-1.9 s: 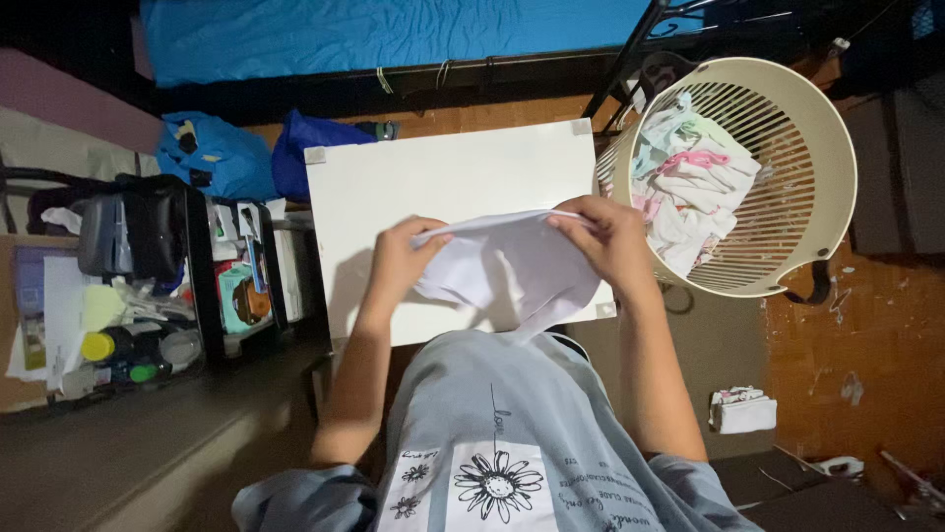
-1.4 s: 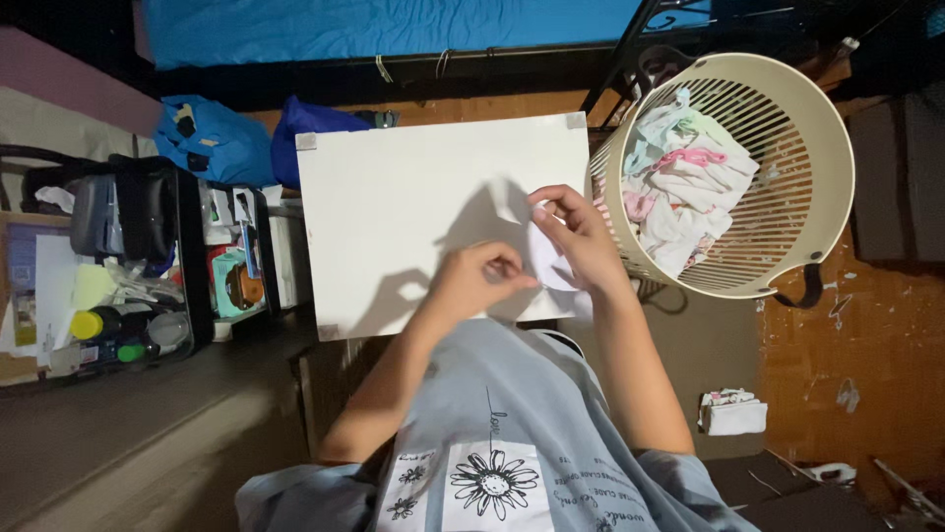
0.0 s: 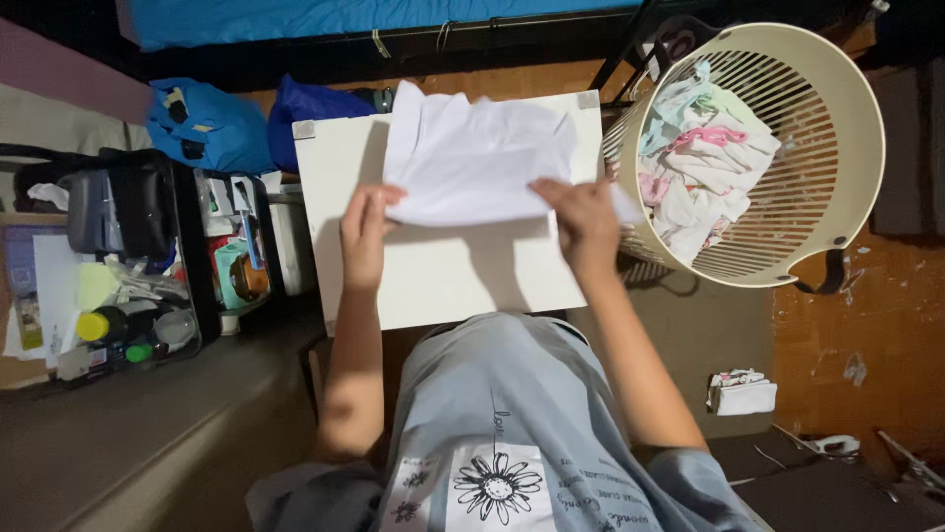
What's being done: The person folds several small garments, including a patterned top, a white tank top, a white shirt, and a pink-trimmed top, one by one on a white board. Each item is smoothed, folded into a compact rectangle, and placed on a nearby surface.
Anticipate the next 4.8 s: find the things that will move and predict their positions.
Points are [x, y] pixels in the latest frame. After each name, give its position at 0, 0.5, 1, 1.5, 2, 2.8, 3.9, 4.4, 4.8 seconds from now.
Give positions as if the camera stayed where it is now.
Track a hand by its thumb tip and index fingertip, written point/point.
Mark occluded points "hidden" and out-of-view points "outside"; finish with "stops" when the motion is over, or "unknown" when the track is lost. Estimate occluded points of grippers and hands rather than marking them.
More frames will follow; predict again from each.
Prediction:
white tank top: [475, 163] [476, 206] [477, 212] [481, 217] [481, 217] [481, 217] [505, 213] [486, 208] [474, 211]
left hand: [381, 196]/[393, 198] [417, 255]/[393, 241] [409, 252]/[396, 226] [467, 245]/[451, 212] [475, 239]/[469, 206] [511, 236]/[507, 198] [558, 242]/[558, 205] [482, 198]/[484, 184] [452, 205]/[452, 207]
right hand: [560, 213]/[539, 192] [481, 266]/[469, 242] [463, 257]/[465, 225] [472, 254]/[476, 217] [473, 236]/[482, 203] [519, 193]/[540, 162] [564, 232]/[562, 210] [489, 231]/[497, 179] [441, 247]/[451, 197]

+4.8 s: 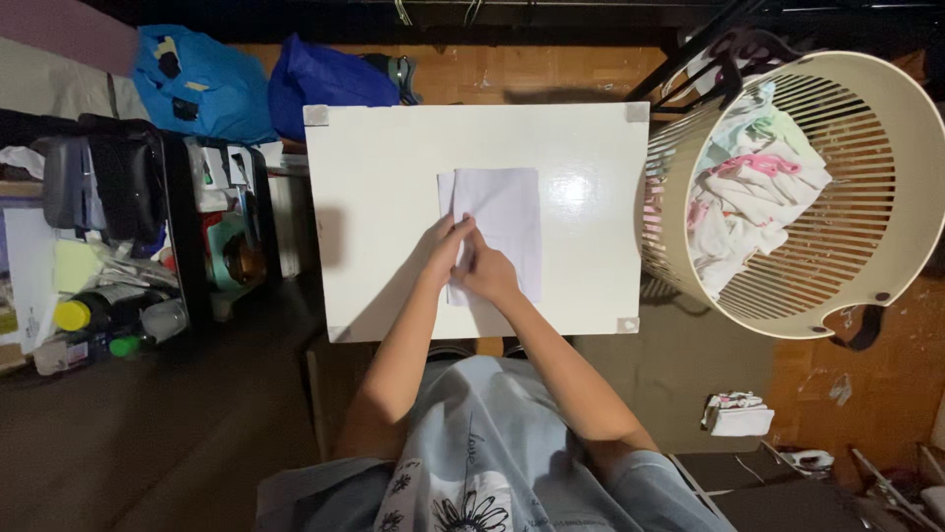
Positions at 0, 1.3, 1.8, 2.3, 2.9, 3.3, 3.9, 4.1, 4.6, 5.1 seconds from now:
white tank top: [493, 233] [479, 239] [514, 247] [521, 243] [521, 243] [521, 243] [521, 247] [524, 248] [547, 214] [526, 243]
left hand: [469, 221]/[468, 220] [465, 258]/[436, 218] [487, 253]/[473, 248] [493, 232]/[482, 232] [516, 258]/[505, 222] [523, 258]/[515, 220] [491, 249]/[477, 247] [489, 238]/[476, 244] [489, 221]/[482, 217] [483, 259]/[468, 250]
right hand: [456, 272]/[469, 217] [490, 239]/[494, 208] [520, 247]/[532, 218] [520, 252]/[529, 220] [520, 240]/[523, 205] [518, 250]/[525, 214] [551, 253]/[570, 238] [551, 248]/[561, 250] [592, 222]/[601, 196] [556, 273]/[570, 262]

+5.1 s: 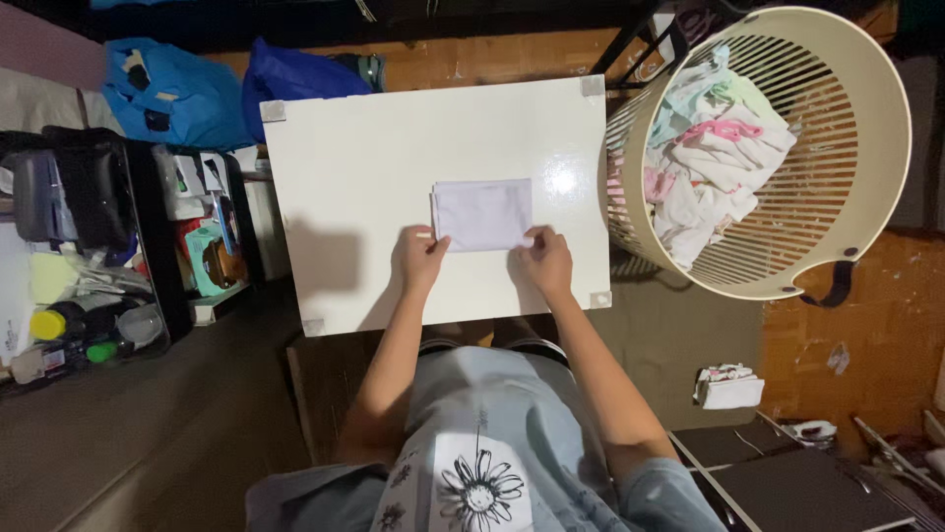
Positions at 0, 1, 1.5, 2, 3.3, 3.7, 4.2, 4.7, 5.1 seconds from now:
white tank top: [483, 216] [479, 207] [470, 201] [470, 201] [470, 201] [476, 197] [537, 231] [647, 307] [727, 369]
left hand: [446, 238]/[431, 230] [446, 199]/[427, 189] [483, 227]/[473, 188] [480, 212]/[472, 177] [466, 208]/[458, 167] [466, 204]/[448, 174] [531, 235]/[521, 205] [636, 305]/[633, 280] [719, 363]/[714, 337]
right hand: [517, 245]/[531, 234] [525, 200]/[540, 182] [455, 225]/[468, 188] [473, 213]/[480, 174] [475, 200]/[490, 163] [508, 219]/[527, 189] [546, 250]/[551, 244] [655, 329]/[659, 322] [747, 392]/[745, 384]

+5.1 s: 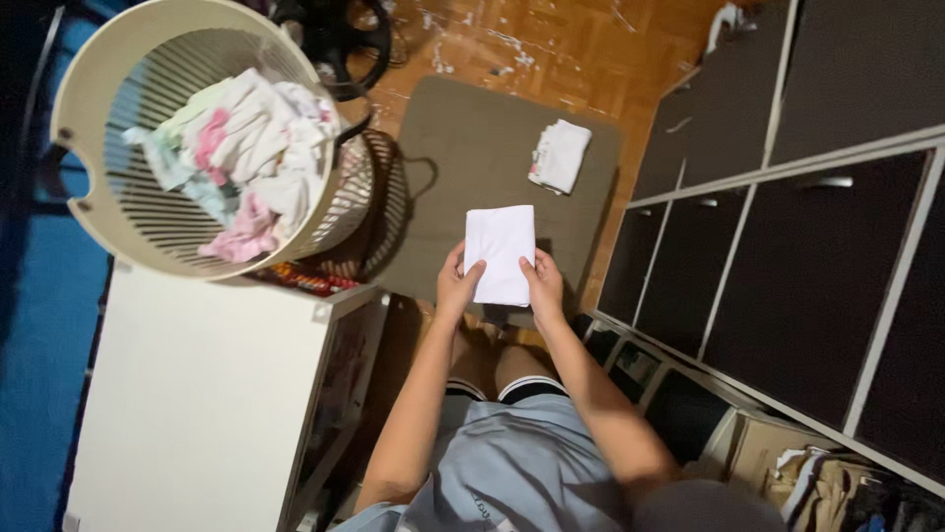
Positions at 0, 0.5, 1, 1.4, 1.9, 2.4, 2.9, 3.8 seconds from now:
white tank top: [499, 256] [532, 216] [523, 163] [527, 172] stops
left hand: [481, 263]/[469, 242] [521, 221]/[511, 223] [516, 171]/[503, 159] [507, 193]/[481, 179] [525, 164]/[509, 150] [474, 173]/[455, 147] [334, 271]/[314, 254] [297, 214]/[294, 206]
right hand: [523, 259]/[526, 250] [550, 216]/[548, 208] [537, 169]/[541, 159] [529, 187]/[540, 176] [528, 158]/[531, 148] [487, 168]/[489, 149] [355, 255]/[354, 234] [324, 212]/[325, 198]

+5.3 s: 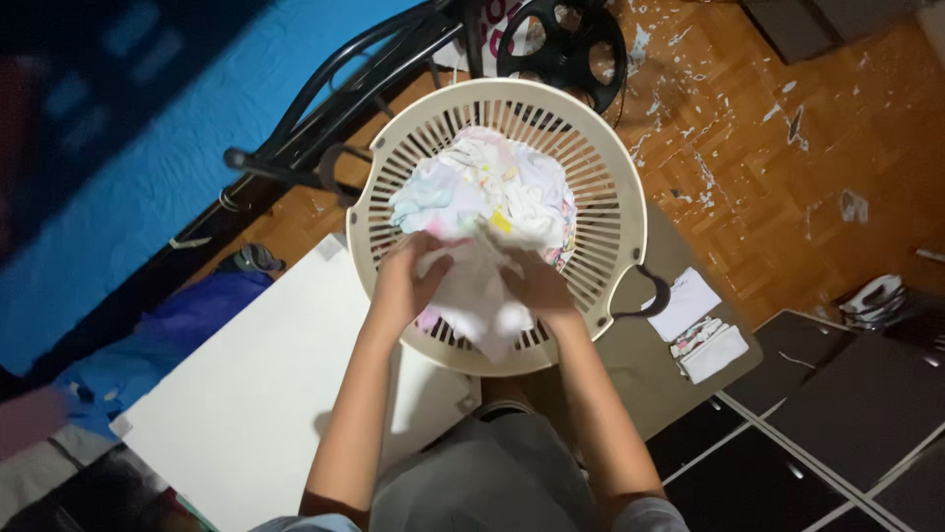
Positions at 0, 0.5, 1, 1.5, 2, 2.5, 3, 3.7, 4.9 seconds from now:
pink-trimmed white top: [472, 288] [433, 328] [285, 473] [302, 442] [320, 380] [343, 397] [344, 411] [330, 452] [331, 385]
left hand: [448, 266]/[444, 247] [438, 343]/[434, 323] [160, 474]/[154, 468] [275, 495]/[272, 473] [320, 431]/[309, 413] [357, 456]/[338, 436] [314, 442]/[306, 433] [272, 473]/[278, 457] [333, 406]/[303, 383]
right hand: [500, 266]/[503, 252] [455, 348]/[447, 315] [375, 462]/[378, 429] [285, 385]/[278, 358] [365, 411]/[357, 398] [412, 408]/[407, 406] [388, 390]/[378, 386] [370, 399]/[370, 391] [347, 392]/[338, 355]

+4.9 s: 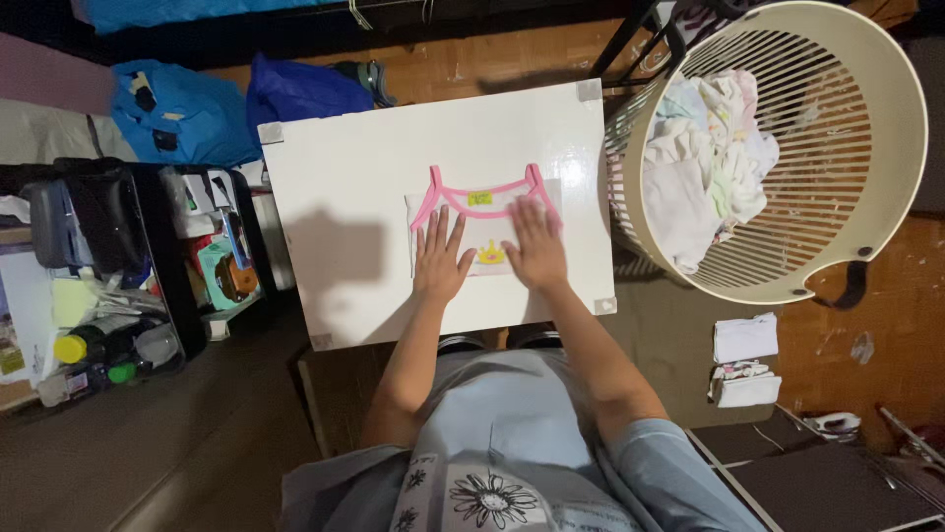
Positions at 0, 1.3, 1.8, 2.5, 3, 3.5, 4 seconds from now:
pink-trimmed white top: [484, 229] [497, 222] [492, 209] [483, 218] stops
left hand: [474, 250]/[459, 213] [532, 261]/[532, 224] [473, 203]/[496, 196] [474, 220]/[465, 196] [460, 218]/[448, 196] [453, 218]/[440, 194] [462, 219]/[444, 198]
right hand: [503, 243]/[514, 203] [545, 224]/[562, 205] [508, 223]/[551, 157] [515, 223]/[525, 193] [498, 228]/[497, 196] [480, 231]/[491, 192] [487, 229]/[501, 188]

